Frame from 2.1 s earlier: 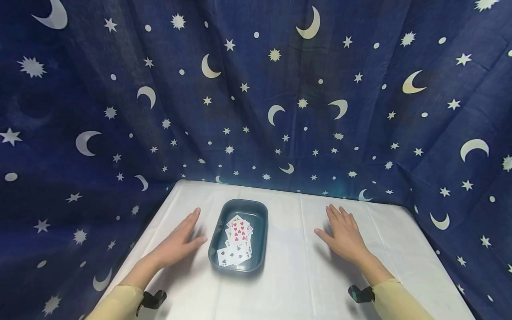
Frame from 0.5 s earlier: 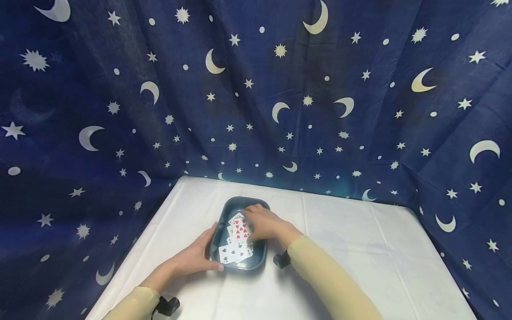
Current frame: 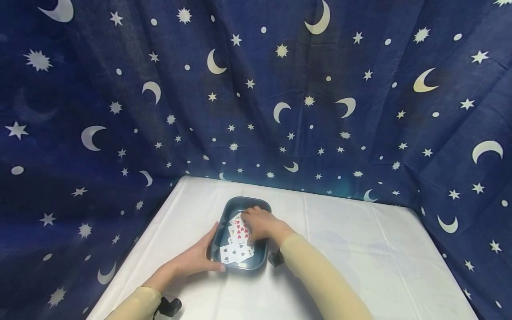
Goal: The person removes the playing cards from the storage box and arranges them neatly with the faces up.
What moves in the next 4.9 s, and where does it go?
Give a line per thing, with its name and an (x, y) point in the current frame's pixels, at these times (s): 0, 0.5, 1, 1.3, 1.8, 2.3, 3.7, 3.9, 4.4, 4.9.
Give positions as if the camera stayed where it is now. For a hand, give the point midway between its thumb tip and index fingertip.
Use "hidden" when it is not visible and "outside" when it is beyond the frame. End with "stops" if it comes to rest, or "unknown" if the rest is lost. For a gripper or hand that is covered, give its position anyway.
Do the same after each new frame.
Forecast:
right hand: (244, 231) (244, 232) (246, 233) (246, 234) (245, 234) (245, 233) (245, 234) (246, 236) (244, 239) (245, 241)

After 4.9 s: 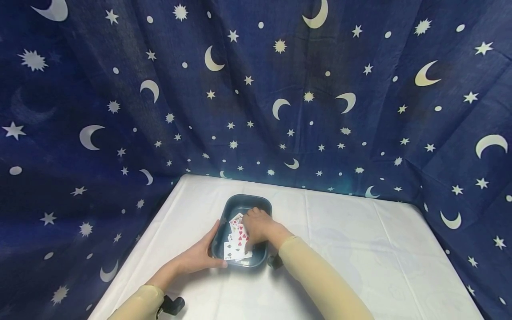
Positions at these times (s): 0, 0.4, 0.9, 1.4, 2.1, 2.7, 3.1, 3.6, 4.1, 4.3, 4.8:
nine of hearts card: (242, 237) (240, 239) (240, 241) (240, 242) (240, 243) (241, 241) (240, 242) (241, 237) (261, 214) (279, 207) (307, 213)
right hand: (246, 239) (243, 238) (244, 241) (244, 244) (246, 247) (244, 236) (245, 246) (243, 238) (264, 216) (283, 209) (311, 216)

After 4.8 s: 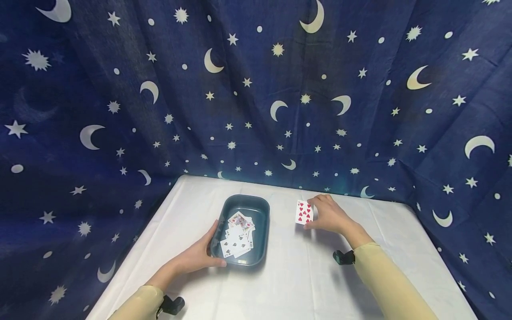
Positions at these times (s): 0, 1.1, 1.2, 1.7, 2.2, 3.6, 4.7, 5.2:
nine of hearts card: (304, 212) (298, 225) stops
right hand: (308, 215) (301, 227) (301, 227) (299, 227) (299, 227) (300, 217) (256, 217) (246, 224)

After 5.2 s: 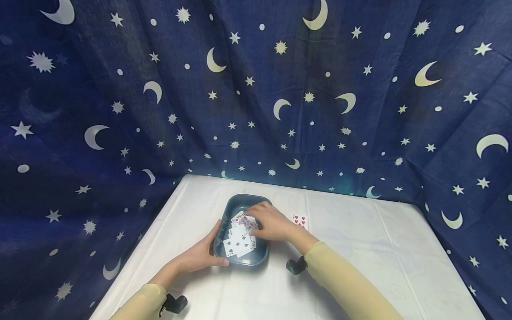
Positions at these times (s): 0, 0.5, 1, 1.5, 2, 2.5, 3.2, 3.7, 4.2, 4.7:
five of spades card: (238, 244) (238, 244) (236, 243) (242, 239) (242, 236) (243, 235) (243, 234) (243, 234) (244, 231) (254, 218)
right hand: (248, 224) (241, 243) (238, 251) (244, 239) (246, 238) (247, 236) (249, 237) (249, 238) (248, 233) (259, 218)

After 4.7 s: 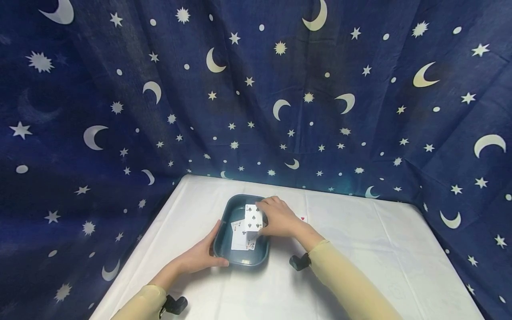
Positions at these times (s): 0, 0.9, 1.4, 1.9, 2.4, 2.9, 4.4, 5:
five of spades card: (254, 218) (303, 209) (318, 218) (321, 226) stops
right hand: (259, 218) (310, 209) (324, 219) (326, 228) stops

